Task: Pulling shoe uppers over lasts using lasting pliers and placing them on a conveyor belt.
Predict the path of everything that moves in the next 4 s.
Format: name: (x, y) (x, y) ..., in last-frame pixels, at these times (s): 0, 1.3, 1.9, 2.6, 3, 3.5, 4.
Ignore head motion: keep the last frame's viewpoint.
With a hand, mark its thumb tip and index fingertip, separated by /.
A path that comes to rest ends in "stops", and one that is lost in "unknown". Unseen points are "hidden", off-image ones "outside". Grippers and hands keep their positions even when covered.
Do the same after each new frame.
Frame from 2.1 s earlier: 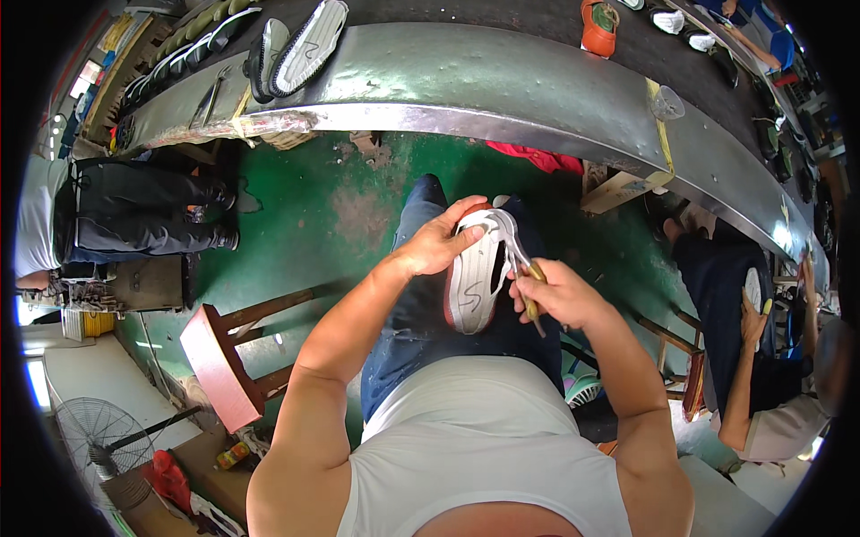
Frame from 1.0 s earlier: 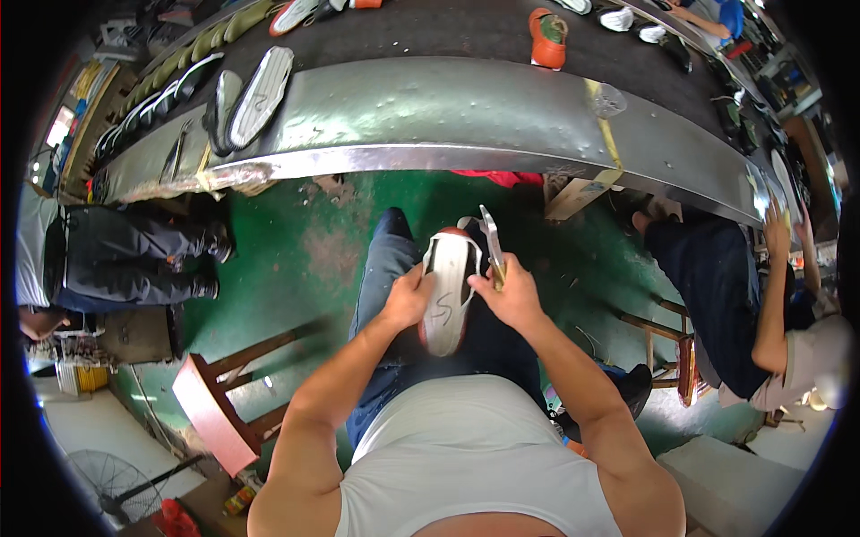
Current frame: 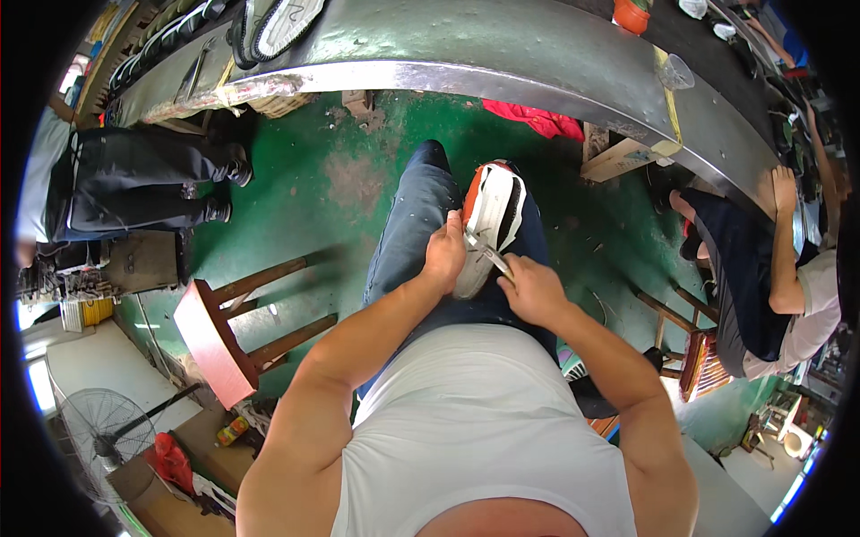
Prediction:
metal lasting pliers: (494, 259) (561, 238) (512, 247) (505, 258) (526, 263) (542, 244) (528, 295)
orange shoe on a green last: (489, 228) (488, 183) (481, 238) (483, 239) (490, 242) (485, 242) (496, 242)
left hand: (453, 213)/(469, 214) (502, 152)/(487, 124) (459, 211)/(474, 212) (484, 224)/(472, 204) (496, 222)/(485, 205) (500, 233)/(477, 208) (494, 263)/(471, 221)
right hand: (506, 280)/(513, 267) (548, 260)/(550, 250) (524, 273)/(526, 256) (505, 281)/(511, 273) (529, 274)/(523, 279) (543, 263)/(552, 268) (538, 315)/(541, 309)

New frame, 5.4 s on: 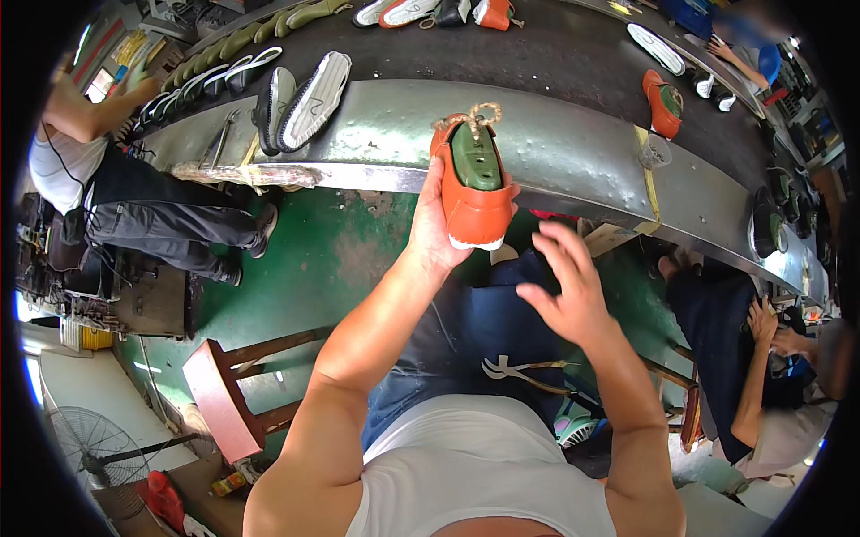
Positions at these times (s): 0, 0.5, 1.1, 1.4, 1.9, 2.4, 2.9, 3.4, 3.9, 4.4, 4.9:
metal lasting pliers: (521, 373) (521, 373) (521, 373) (521, 373) (558, 357) (513, 327) (506, 307) (502, 297) (525, 228) (566, 297) (532, 306)
orange shoe on a green last: (474, 185) (455, 158) (584, 70) (600, 87) stops
black shoe with white insole on a last: (313, 102) (313, 102) (316, 104) (341, 121) (489, 332) (477, 323) (474, 320) (473, 322) (482, 318) (487, 308) (494, 323)
left hand: (434, 156)/(486, 153) (421, 141)/(464, 131) (324, 106)/(292, 98) (347, 137)/(317, 117) (498, 344)/(485, 295) (480, 290)/(482, 255) (472, 279)/(473, 257) (470, 271)/(480, 253) (491, 263)/(491, 257) (487, 277)/(486, 240) (489, 347)/(493, 279)
right hand: (518, 294)/(536, 239) (465, 211)/(473, 145) (578, 100)/(585, 71) (526, 337)/(540, 314) (553, 395)/(551, 379) (514, 357)/(507, 344) (515, 316)/(501, 323) (503, 313)/(509, 307) (515, 249)/(510, 245) (548, 320)/(541, 311) (508, 329)/(519, 305)

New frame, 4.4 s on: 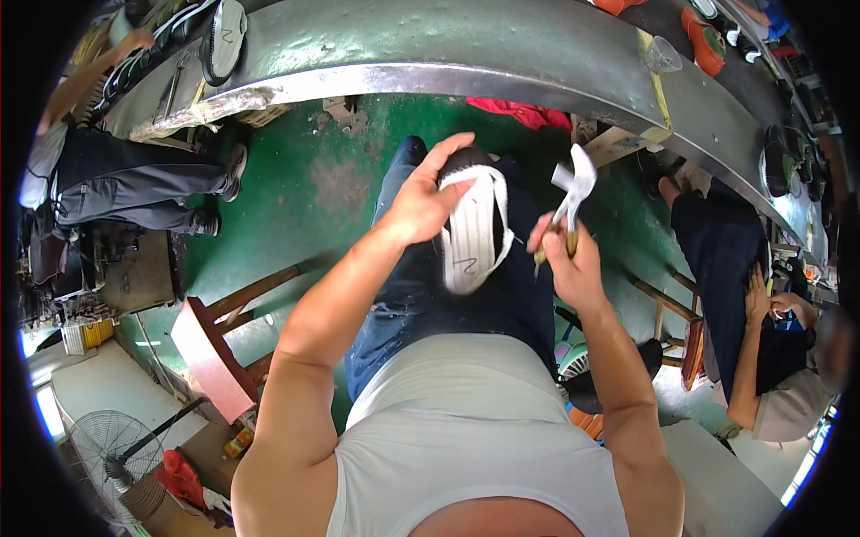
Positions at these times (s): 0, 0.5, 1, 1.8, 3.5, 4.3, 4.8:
metal lasting pliers: (567, 208) (527, 219) (530, 205) (532, 223) (519, 250) (556, 259) (517, 278)
black shoe with white insole on a last: (472, 222) (483, 243) (489, 217) (473, 240) (474, 234) (450, 211) (474, 245)
left hand: (470, 185)/(466, 142) (477, 268)/(475, 183) (482, 258)/(469, 169) (453, 251)/(469, 227) (467, 251)/(476, 217) (460, 217)/(442, 144) (455, 252)/(454, 242)
right hand: (546, 235)/(537, 224) (498, 246)/(510, 217) (487, 254)/(516, 199) (522, 232)/(528, 236) (523, 275)/(533, 278) (544, 280)/(541, 270) (526, 301)/(521, 276)

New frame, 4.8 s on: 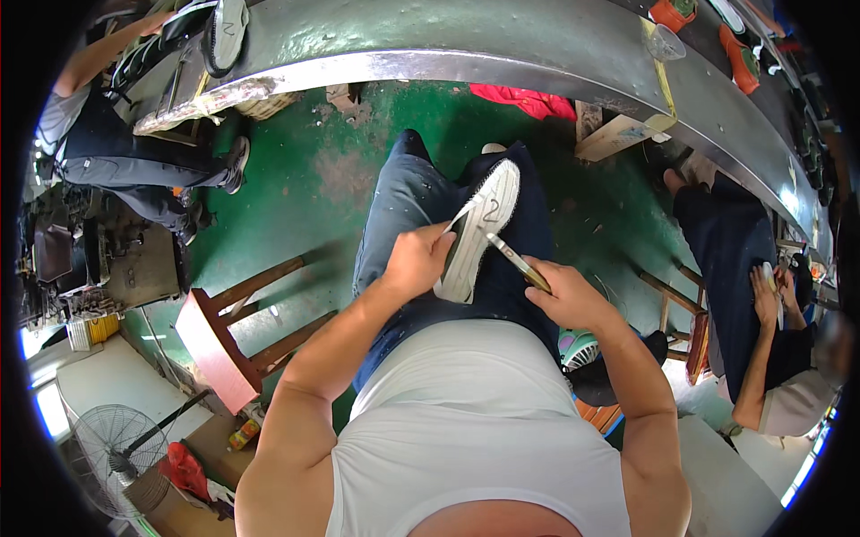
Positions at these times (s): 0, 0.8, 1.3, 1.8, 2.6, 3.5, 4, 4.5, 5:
metal lasting pliers: (520, 264) (499, 239) (510, 245) (508, 207) (486, 279) (529, 283) stops
black shoe with white insole on a last: (477, 231) (473, 221) (472, 224) (472, 228) (464, 230) (466, 156) (506, 53) outside outside
left hand: (459, 240)/(458, 229) (465, 223)/(455, 194) (469, 226)/(477, 190) (473, 232)/(475, 191) (477, 228)/(464, 204) (430, 158)/(474, 150) (434, 55)/(486, 51) outside/(530, 28) (466, 102)/(453, 48)
right hand: (530, 289)/(525, 263) (508, 267)/(512, 254) (514, 262)/(508, 268) (510, 209)/(513, 229) (509, 297)/(511, 281) (537, 295)/(551, 283) (482, 171)/(535, 71) (476, 137)/(547, 51) (457, 161)/(513, 96)

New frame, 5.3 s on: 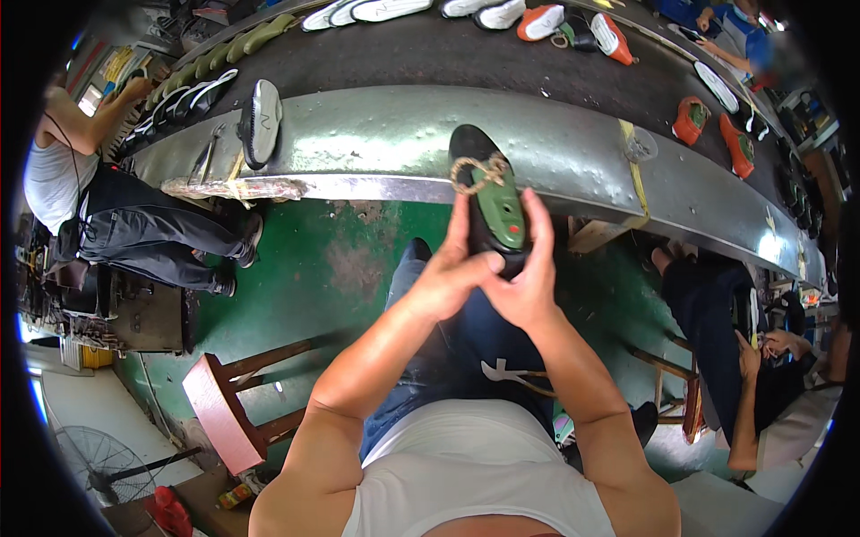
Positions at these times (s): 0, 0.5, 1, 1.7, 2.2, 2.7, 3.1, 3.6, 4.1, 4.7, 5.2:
metal lasting pliers: (517, 377) (517, 377) (517, 377) (554, 349) (500, 327) (488, 317) (493, 288) (510, 300) (507, 341) (502, 322) (499, 297)
black shoe with white insole on a last: (489, 199) (594, 69) (617, 143) stops
black shoe with white insole on a last: (261, 124) (272, 116) (353, 235) (480, 313) (462, 327) (459, 328) (463, 325) (476, 324) (492, 325) (481, 318) (480, 318)
left hand: (494, 250)/(472, 186) (272, 130)/(234, 133) (353, 288)/(347, 249) (497, 267)/(489, 243) (464, 298)/(459, 262) (456, 287)/(458, 265) (461, 286)/(462, 262) (458, 340)/(466, 295) (476, 355)/(465, 311) (465, 313)/(463, 293) (475, 331)/(479, 297)
right hand: (478, 256)/(533, 196) (581, 80)/(606, 80) (535, 337)/(545, 315) (548, 375)/(543, 363) (502, 350)/(489, 345) (500, 341)/(504, 327) (492, 319)/(499, 319) (499, 330)/(510, 317) (526, 358)/(521, 331) (511, 345)/(516, 325) (506, 310)/(515, 310)

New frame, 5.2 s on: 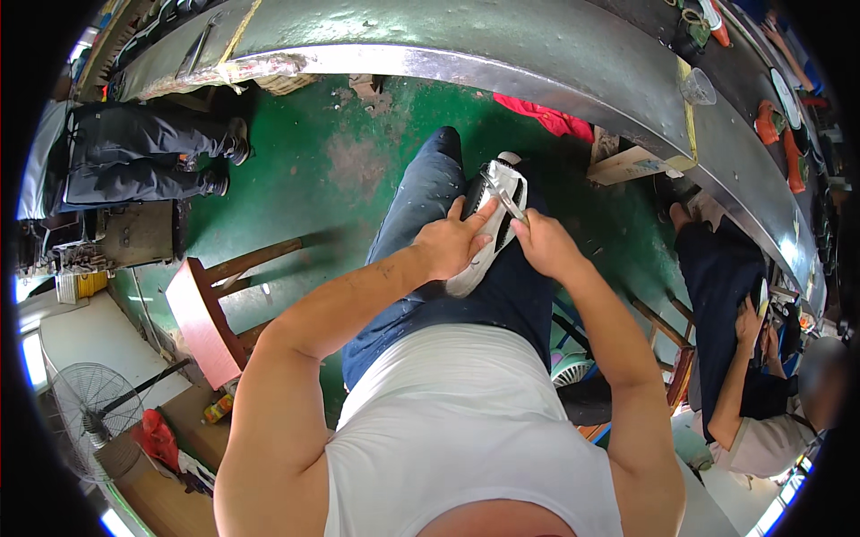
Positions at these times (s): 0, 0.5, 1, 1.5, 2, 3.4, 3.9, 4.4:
metal lasting pliers: (511, 205) (554, 234) (558, 236) (511, 248) (537, 243) (528, 197) (542, 224) (503, 266)
black shoe with white insole on a last: (486, 226) (493, 207) (488, 240) (494, 239) (496, 240) (487, 241) stops
left hand: (479, 239)/(487, 201) (452, 249)/(452, 191) (504, 214)/(494, 179) (474, 220)/(464, 228) (481, 215)/(473, 219) (505, 213)/(482, 200) (506, 217)/(475, 199) (504, 219)/(472, 203)
right hand: (517, 220)/(527, 223) (541, 257)/(536, 252) (550, 258)/(546, 254) (518, 276)/(514, 267) (540, 268)/(547, 272) (532, 209)/(550, 220) (540, 246)/(549, 256) (532, 283)/(534, 265)

